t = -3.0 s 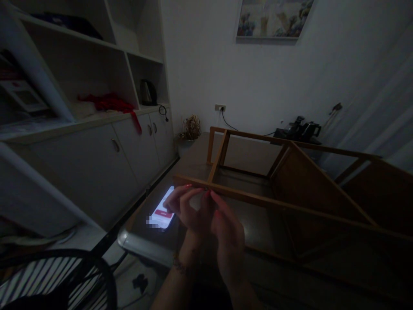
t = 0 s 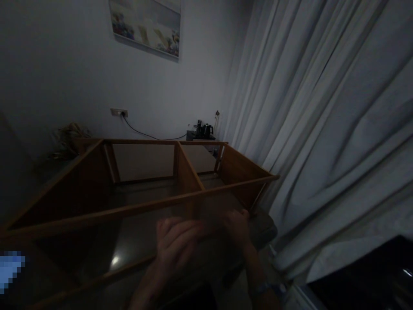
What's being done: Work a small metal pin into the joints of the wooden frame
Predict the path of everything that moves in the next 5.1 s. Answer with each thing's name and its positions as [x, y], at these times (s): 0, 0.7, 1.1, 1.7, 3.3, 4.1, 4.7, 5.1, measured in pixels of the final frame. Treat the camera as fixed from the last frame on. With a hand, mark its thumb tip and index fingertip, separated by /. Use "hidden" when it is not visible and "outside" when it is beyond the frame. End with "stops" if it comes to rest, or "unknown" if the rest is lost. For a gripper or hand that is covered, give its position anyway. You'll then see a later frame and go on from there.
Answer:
small metal pin: hidden hidden hidden hidden [222, 210] [213, 202] [211, 202] [210, 201]
left hand: [190, 233]/[199, 228] [213, 235]/[220, 234] [276, 256]/[274, 249] [234, 240]/[239, 244] [192, 203]/[196, 181] [197, 203]/[207, 191] [194, 199]/[205, 192] [197, 200]/[205, 194]
right hand: [219, 214]/[217, 216] [226, 216]/[227, 207] [259, 239]/[253, 225] [260, 233]/[252, 227] [234, 213]/[227, 203] [221, 208]/[220, 192] [207, 210]/[203, 199] [215, 209]/[215, 193]

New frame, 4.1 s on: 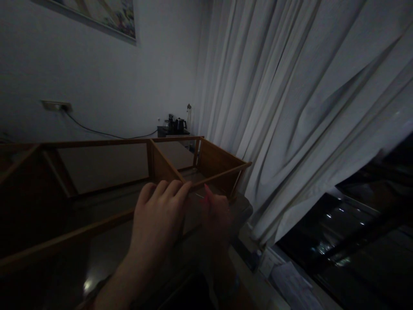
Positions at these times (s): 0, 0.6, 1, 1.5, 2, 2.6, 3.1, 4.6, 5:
small metal pin: [199, 195] [197, 195] [195, 195] [194, 195] [193, 195] [194, 195] [193, 195] [194, 195] [194, 205]
right hand: [207, 199]/[204, 184] [194, 204]/[188, 194] [201, 201]/[199, 187] [199, 204]/[197, 196] [198, 201]/[193, 194] [201, 197]/[194, 209] [197, 199]/[193, 197] [204, 196]/[199, 199] [199, 198]/[197, 202]

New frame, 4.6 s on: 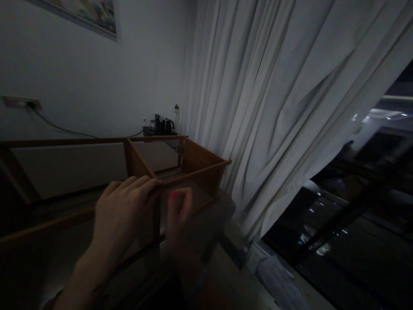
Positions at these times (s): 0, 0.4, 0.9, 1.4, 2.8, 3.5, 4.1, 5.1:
small metal pin: [166, 192] [165, 202] hidden hidden hidden hidden hidden hidden
left hand: [155, 190]/[159, 187] [156, 191]/[157, 184] [149, 193]/[157, 184] [149, 195]/[160, 186] [151, 202]/[162, 183] [152, 198]/[162, 182] [152, 194]/[162, 182] [154, 196]/[161, 184]
right hand: [175, 192]/[173, 196] [168, 195]/[170, 199] [167, 198]/[153, 199] [173, 195]/[157, 206] [175, 203]/[176, 197] [176, 199]/[180, 207] [177, 199]/[173, 202] [173, 202]/[163, 207]

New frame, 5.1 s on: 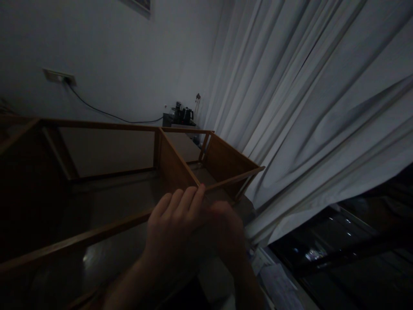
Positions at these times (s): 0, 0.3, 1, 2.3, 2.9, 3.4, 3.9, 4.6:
right hand: [216, 212]/[203, 215] [213, 215]/[202, 217] [240, 206]/[226, 211] [202, 195]/[204, 196] [205, 196]/[206, 196] [204, 196]/[203, 198] [205, 196]/[206, 201] [206, 194]/[206, 197]

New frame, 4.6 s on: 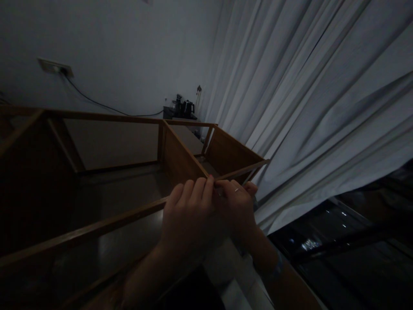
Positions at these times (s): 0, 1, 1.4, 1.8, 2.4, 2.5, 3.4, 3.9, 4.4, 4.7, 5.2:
left hand: [207, 192]/[211, 178] [207, 192]/[211, 178] [207, 191]/[211, 179] [205, 190]/[210, 178] [207, 189]/[209, 178] [207, 189]/[209, 178] [204, 189]/[210, 178] [204, 190]/[209, 178] [210, 197]/[213, 177] [188, 230]/[191, 221] unknown
right hand: [215, 185]/[215, 188] [214, 186]/[213, 188] [216, 186]/[215, 188] [226, 194]/[225, 195] [201, 204]/[200, 204] [203, 203]/[202, 202] [208, 200]/[208, 201] [211, 196]/[210, 199] [215, 198]/[213, 200] [203, 228]/[198, 234] outside

